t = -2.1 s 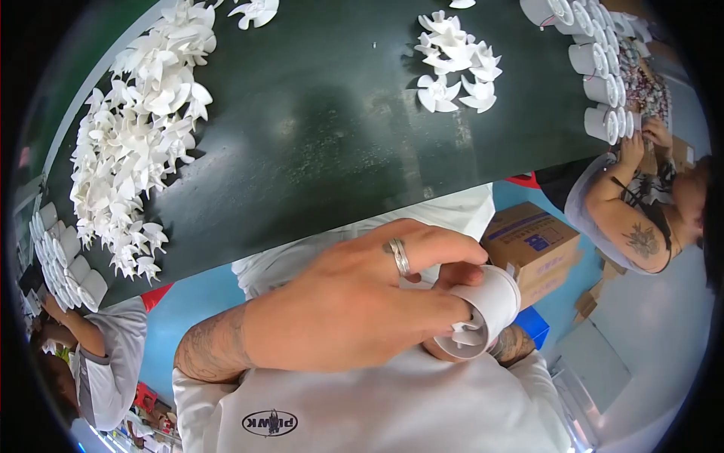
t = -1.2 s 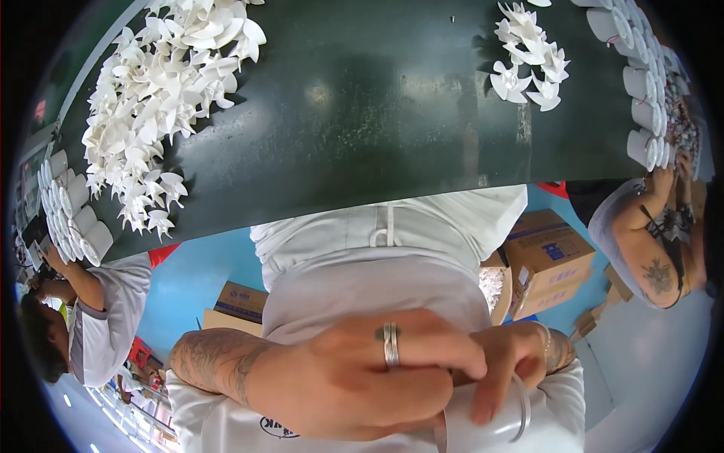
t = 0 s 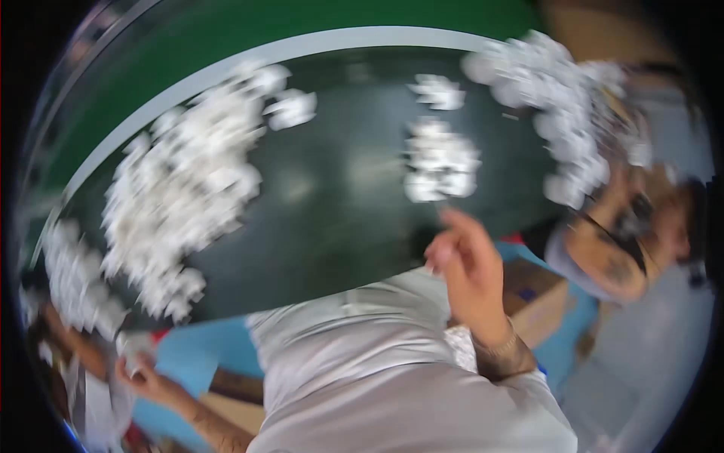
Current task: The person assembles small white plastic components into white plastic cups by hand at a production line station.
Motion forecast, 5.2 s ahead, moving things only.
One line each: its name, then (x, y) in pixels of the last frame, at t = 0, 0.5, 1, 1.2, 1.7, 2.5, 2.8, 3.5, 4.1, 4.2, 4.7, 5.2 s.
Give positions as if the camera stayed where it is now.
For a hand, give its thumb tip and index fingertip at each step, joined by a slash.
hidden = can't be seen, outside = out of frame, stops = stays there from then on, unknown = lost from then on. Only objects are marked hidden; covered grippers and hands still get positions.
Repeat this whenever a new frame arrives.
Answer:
white plastic cup housing: (136, 351) (123, 291) (121, 282) stops
white plastic cup housing: (560, 189) (560, 189) (544, 218) (534, 224) (530, 232) (469, 339) (446, 338) (439, 350) (413, 365) (413, 369) (405, 354) (362, 362)
white plastic fan blade: (291, 109) (291, 109) (291, 109) (305, 131) (352, 208) (439, 350) (425, 345) (413, 363) (393, 382) (394, 381) (395, 373) hidden
left hand: (139, 353)/(127, 351) (129, 307)/(117, 300) (293, 190)/(292, 149) (331, 134)/(336, 104) (321, 144)/(329, 117) (432, 363)/(448, 338) (411, 357)/(423, 337) (410, 372)/(405, 355) (401, 385)/(362, 370) (401, 386)/(361, 374) (383, 365)/(375, 342) (358, 379)/(361, 332)
right hand: (448, 257)/(450, 214) (585, 202)/(572, 203) (554, 217)/(543, 201) (538, 222)/(524, 201) (523, 238)/(511, 214) (473, 303)/(463, 336) (442, 304)/(448, 360) (414, 337)/(420, 378) (411, 361)/(384, 366) (419, 379)/(389, 370) (413, 340)/(423, 381) (401, 347)/(371, 331)

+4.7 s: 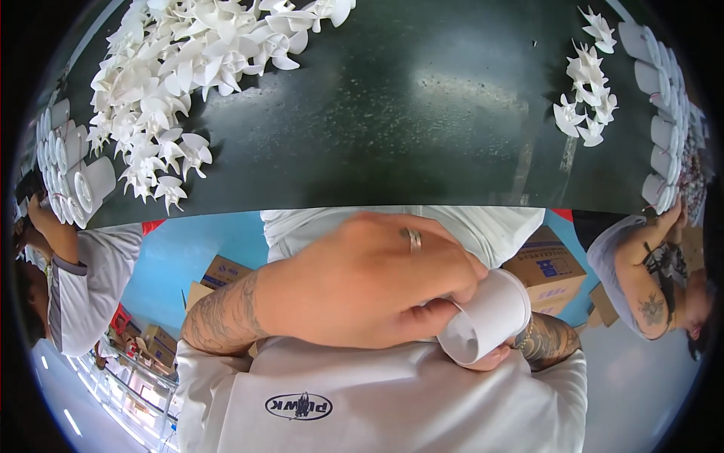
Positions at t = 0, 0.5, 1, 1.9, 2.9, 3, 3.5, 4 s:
white plastic cup housing: (486, 317) (426, 306) (100, 220) (94, 213) stops
white plastic cup housing: (657, 191) (657, 191) (657, 191) (605, 210) (542, 318) (531, 319) (523, 331) (521, 349)
white plastic fan blade: hidden hidden outside hidden (545, 314) (524, 327) (514, 340) (498, 362)
left hand: (444, 322)/(452, 293) (408, 336)/(434, 275) (105, 213)/(90, 221) outside (512, 312)/(542, 304) (491, 322)/(519, 315) (483, 342)/(491, 319) (488, 346)/(475, 326)
right hand: (474, 288)/(474, 343) (465, 297)/(426, 265) (641, 232)/(633, 224) (613, 212)/(606, 184) (510, 278)/(490, 326) (497, 285)/(491, 337) (498, 292)/(483, 325) (494, 352)/(473, 344)

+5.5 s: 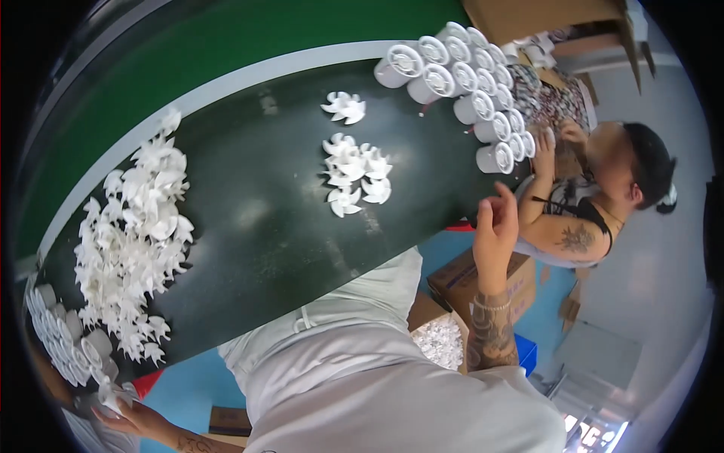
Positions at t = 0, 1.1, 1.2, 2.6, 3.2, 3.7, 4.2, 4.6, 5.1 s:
white plastic cup housing: (114, 398) hidden hidden (106, 363) (106, 363) (106, 363) (106, 363) hidden hidden
white plastic cup housing: (494, 159) (469, 207) (472, 210) (456, 355) (418, 352) (381, 361) (344, 345) (135, 370) (106, 353)
white plastic cup housing: (492, 128) (492, 128) (492, 128) (492, 128) (492, 128) (492, 128) (501, 138) (506, 144) (512, 152)
white plastic fan blade: (167, 122) hidden hidden (386, 370) (380, 370) (357, 377) hidden hidden hidden
left hand: (112, 396)/(98, 402) (193, 111)/(189, 96) (194, 106)/(193, 93) (382, 379)/(372, 365) (375, 382)/(365, 371) (369, 387)/(335, 364) (347, 379)/(333, 329) (150, 376)/(128, 390) (115, 352)/(97, 360)
right hand: (486, 201)/(495, 184) (478, 207)/(465, 191) (478, 208)/(466, 192) (436, 332)/(403, 327) (446, 326)/(406, 324) (399, 354)/(379, 361) (366, 340)/(350, 321) (400, 252)/(394, 234) (525, 165)/(533, 152)

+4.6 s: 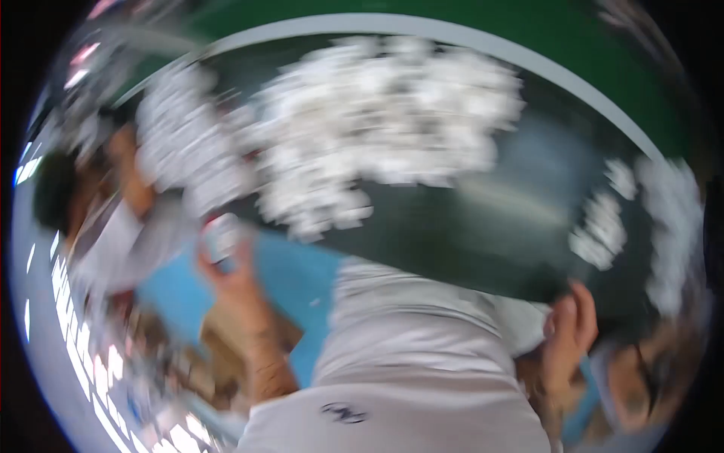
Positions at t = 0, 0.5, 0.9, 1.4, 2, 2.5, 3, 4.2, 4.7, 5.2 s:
white plastic cup housing: (222, 238) (198, 204) (210, 206) stops
white plastic cup housing: (650, 266) (648, 264) (629, 285) (618, 282) (597, 280) (551, 357) (521, 369) (518, 387) (518, 372) (465, 342)
white plastic fan blade: hidden hidden (480, 73) (495, 89) (532, 213) (534, 366) (514, 376) (500, 393) (504, 377) hidden
left hand: (235, 253)/(195, 251) (210, 208)/(180, 204) (389, 179)/(396, 142) (486, 95)/(492, 83) (508, 219)/(525, 209) (516, 370)/(538, 355) (501, 377)/(515, 367) (496, 390)/(490, 362) (488, 370)/(502, 341) (448, 355)/(474, 311)
right hand: (564, 291)/(562, 273) (650, 281)/(659, 275) (638, 292)/(647, 276) (623, 284)/(621, 268) (604, 285)/(597, 265) (564, 358)/(548, 330) (474, 400)/(490, 363) (517, 386)/(495, 363) (510, 369)/(493, 347) (492, 326)/(479, 295)

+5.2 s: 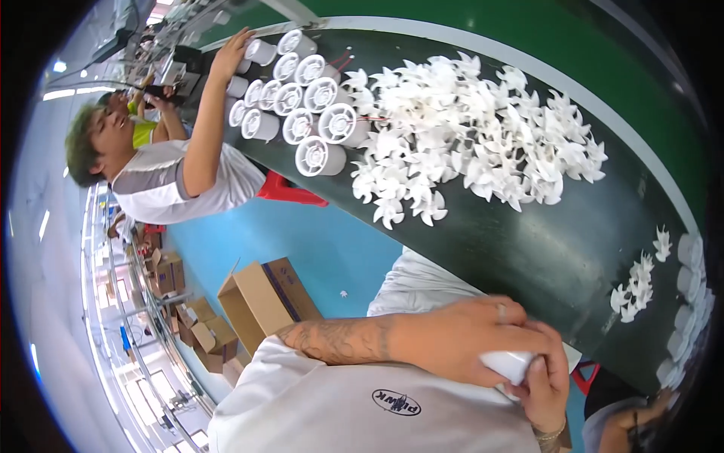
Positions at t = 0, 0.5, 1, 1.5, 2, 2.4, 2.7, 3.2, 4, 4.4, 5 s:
white plastic cup housing: (508, 366) (257, 156) (301, 121) (331, 130) (331, 130) (331, 130) (331, 130) (331, 130) hidden hidden hidden
white plastic cup housing: (672, 364) (672, 353) (672, 342) (637, 358) (637, 347) (634, 362) (586, 397) (530, 407) (525, 401) (528, 396) (541, 389)
white plastic fan blade: hidden hidden hidden hidden (613, 167) (623, 278) (591, 389) (547, 410) (521, 398) (523, 403) (525, 391)
left hand: (491, 372)/(534, 336) (277, 156)/(259, 146) (319, 130)/(309, 104) (590, 168)/(602, 146) (609, 177)/(613, 154) (617, 290)/(624, 281) (577, 380)/(597, 375) (536, 405)/(548, 398) (520, 393)/(535, 374) (521, 386)/(546, 367) (520, 392)/(566, 365)
right hand: (540, 357)/(534, 328) (638, 354)/(648, 345) (667, 352)/(675, 351) (651, 367)/(653, 352) (643, 351)/(642, 332) (640, 373)/(648, 342) (594, 385)/(584, 392) (479, 408)/(510, 370) (527, 382)/(504, 374) (528, 382)/(506, 380) (550, 373)/(520, 364)

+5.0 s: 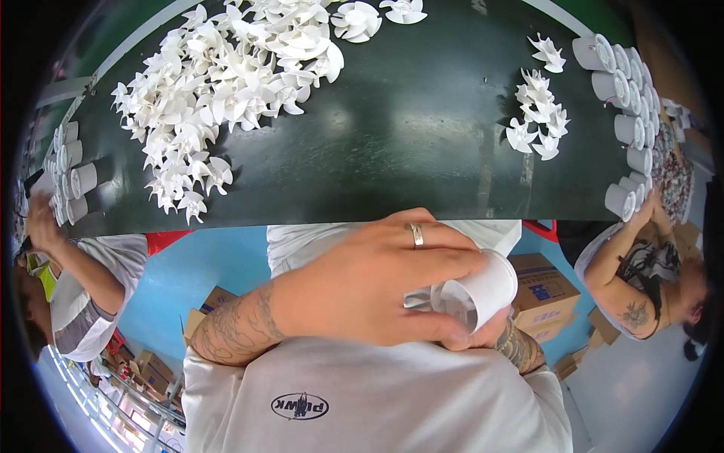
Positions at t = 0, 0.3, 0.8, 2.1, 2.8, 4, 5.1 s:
white plastic cup housing: (477, 290) (483, 247) (434, 165) (442, 137) (475, 44) (489, 39) hidden
left hand: (443, 315)/(481, 259) (459, 288)/(461, 234) (436, 189)/(439, 146) (452, 154)/(451, 116) (493, 57)/outside (504, 3)/(492, 4) unknown
right hand: (480, 265)/(434, 275) (492, 249)/(455, 205) (471, 163)/(457, 138) (471, 141)/(470, 135) (555, 77)/(508, 41) (546, 179)/(550, 189) (598, 216)/(617, 216)

